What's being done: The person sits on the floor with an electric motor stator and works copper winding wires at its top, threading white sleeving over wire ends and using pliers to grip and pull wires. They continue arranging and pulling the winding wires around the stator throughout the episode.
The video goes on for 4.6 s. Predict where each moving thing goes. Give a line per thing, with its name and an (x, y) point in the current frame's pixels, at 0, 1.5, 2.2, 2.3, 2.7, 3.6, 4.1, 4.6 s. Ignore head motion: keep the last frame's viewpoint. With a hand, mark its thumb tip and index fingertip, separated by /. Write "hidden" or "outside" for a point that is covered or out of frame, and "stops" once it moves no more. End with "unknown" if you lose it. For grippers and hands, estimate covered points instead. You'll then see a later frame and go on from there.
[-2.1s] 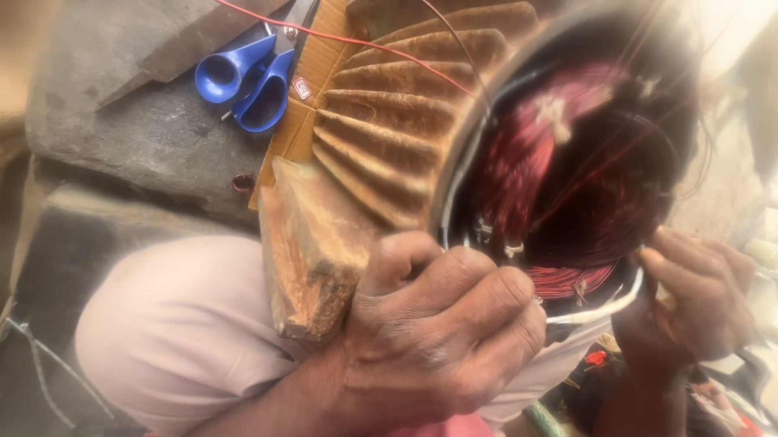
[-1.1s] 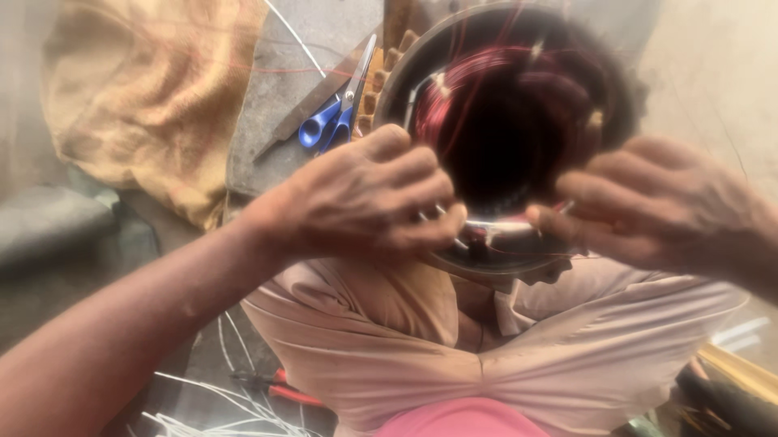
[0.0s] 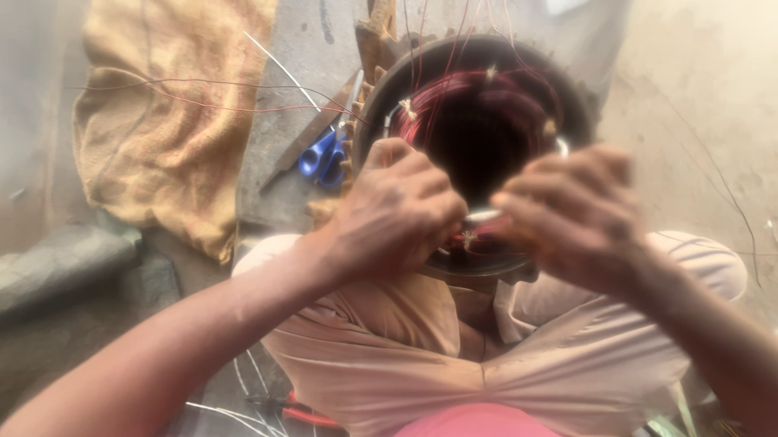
white-sleeved wire bundle: (484, 216) (504, 198) (495, 208) (490, 210) (500, 217) stops
left hand: (461, 220)/(450, 219) (471, 199)/(448, 209) (416, 212)/(443, 211) (412, 213)/(442, 217) (399, 230)/(445, 239) (434, 231)/(465, 221) (282, 230)/(271, 206) unknown
right hand: (493, 219)/(504, 205) (529, 178)/(548, 158) (520, 183)/(565, 130) (513, 185)/(564, 129) (529, 178)/(576, 122) (525, 189)/(567, 116) (692, 357)/(693, 349) (494, 430)/(489, 420)

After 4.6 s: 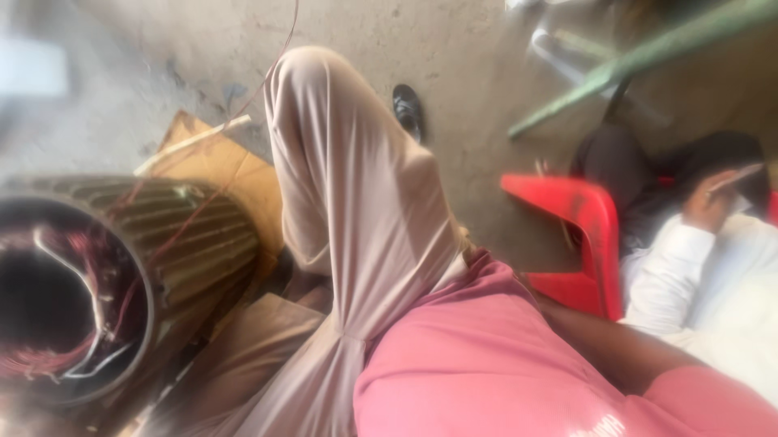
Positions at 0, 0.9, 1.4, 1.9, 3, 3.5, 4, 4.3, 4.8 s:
white-sleeved wire bundle: (92, 297) (92, 297) (92, 297) (92, 297) (115, 307) (115, 288) (80, 291) stops
right hand: (445, 275)/(440, 274) (131, 181)/(138, 137) (158, 204)/(157, 167) (183, 144)/(190, 104) (117, 276)/(137, 260) (113, 259)/(136, 248) outside/(36, 76) (143, 37)/(219, 49) (64, 235)/(22, 224)

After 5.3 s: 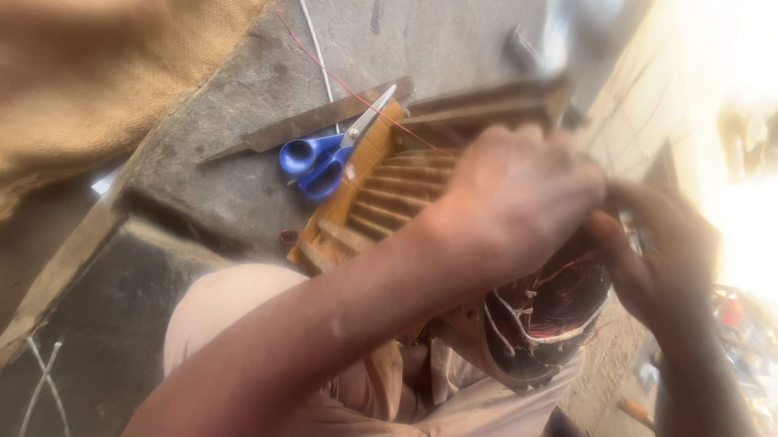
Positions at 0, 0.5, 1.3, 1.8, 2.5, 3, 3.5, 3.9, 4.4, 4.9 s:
copper lead wire: (359, 97) (408, 120) (281, 212) (265, 160) (385, 205) (453, 231) stops
copper lead wire: (548, 370) (548, 370) (548, 370) (548, 370) (548, 370) (548, 370) (548, 370) (548, 370) (501, 366) (484, 383)
left hand: (567, 217)/(561, 196) (561, 266)/(532, 260) (439, 207)/(439, 195) (415, 175)/(425, 162) (504, 221)/(533, 196) (536, 326)/(505, 284) (535, 377)/(539, 318) (467, 347)/(490, 318) (465, 344)/(477, 313) (478, 370)/(479, 335)
right hand: (590, 217)/(605, 196) (560, 187)/(562, 178) (532, 340)/(544, 329) (519, 299)/(530, 289) (519, 311)/(519, 302) (549, 308)/(542, 303) (540, 341)/(532, 327) (533, 323)/(525, 319) (496, 377)/(481, 338) (478, 436)/(481, 382)

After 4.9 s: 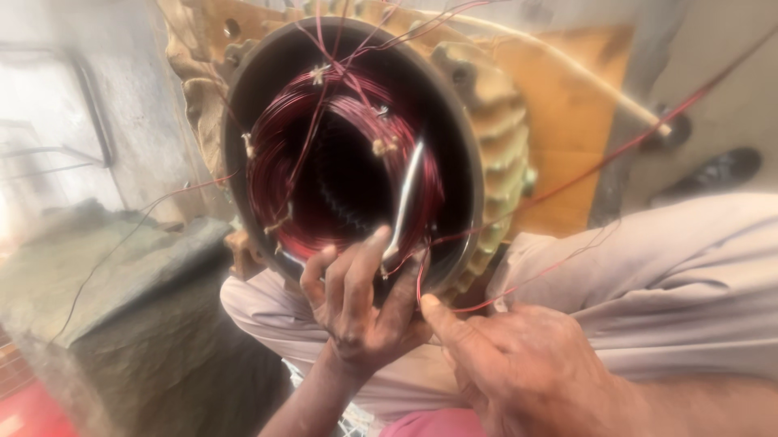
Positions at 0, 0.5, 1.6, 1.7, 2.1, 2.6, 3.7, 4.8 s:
copper lead wire: (164, 197) (164, 197) (164, 197) (164, 197) (164, 197) hidden (222, 243) (195, 159)
copper lead wire: (468, 307) (464, 318) (438, 320) (449, 314) (537, 236) hidden hidden (437, 236)
left hand: (443, 290)/(420, 248) (459, 291)/(426, 247) (458, 300)/(419, 247) (459, 302)/(422, 246) (484, 248)/(465, 212) (257, 136)/(260, 96) (294, 156)/(311, 150) (267, 141)/(269, 116)
right hand: (467, 369)/(437, 305) (499, 244)/(488, 225) (483, 368)/(468, 333) (499, 345)/(482, 318) (574, 222)/(560, 205) (677, 174)/(697, 146) (656, 224)/(678, 226) (496, 165)/(543, 167)

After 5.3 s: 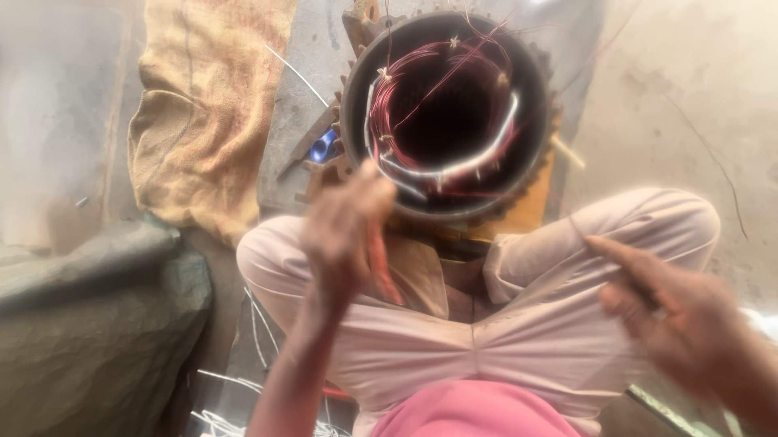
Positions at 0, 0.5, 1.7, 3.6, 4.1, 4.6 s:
red-handled pliers: (337, 393) (337, 393) (337, 393) (337, 393) (289, 388) outside
copper lead wire: (379, 249) (405, 205) (354, 256) hidden (292, 150) (292, 150)
copper lead wire: (571, 222) (484, 212) hidden hidden (394, 257) (367, 277)
left hand: (385, 198)/(385, 185) (475, 256)/(468, 225) (374, 224)/(371, 234) (245, 331)/(218, 336) (304, 349)/(275, 371) outside/(209, 385)
right hand: (602, 294)/(590, 241) (434, 319)/(429, 303) (430, 183)/(387, 154) unknown

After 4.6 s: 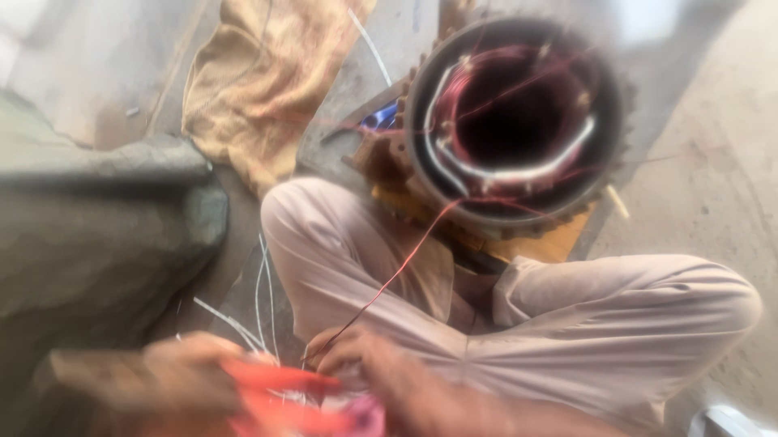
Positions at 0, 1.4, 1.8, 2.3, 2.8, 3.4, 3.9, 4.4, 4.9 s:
red-handled pliers: (231, 388) (409, 251) (396, 233) (394, 232) (389, 228) (406, 235) (397, 236) (404, 245) (405, 247)
copper lead wire: (371, 129) (402, 169) (415, 164) (412, 160) (422, 163) hidden hidden (412, 165) (400, 159)
copper lead wire: (401, 267) (417, 174) (419, 175) (411, 176) (412, 177) hidden hidden (380, 183) (387, 174)
left hand: (223, 402)/(221, 324) (353, 176)/(363, 172) (354, 173)/(365, 148) (357, 181)/(369, 164) (363, 188)/(374, 172) (389, 192)/(403, 177) (383, 188)/(395, 175) (367, 187)/(377, 166) (349, 187)/(341, 168)
right hand: outside/(345, 376) (419, 302)/(386, 286) (403, 283)/(372, 271) (393, 267)/(374, 258) (361, 295)/(354, 247) (358, 283)/(366, 278) (378, 273)/(361, 253) (393, 304)/(367, 245) (397, 309)/(365, 246)

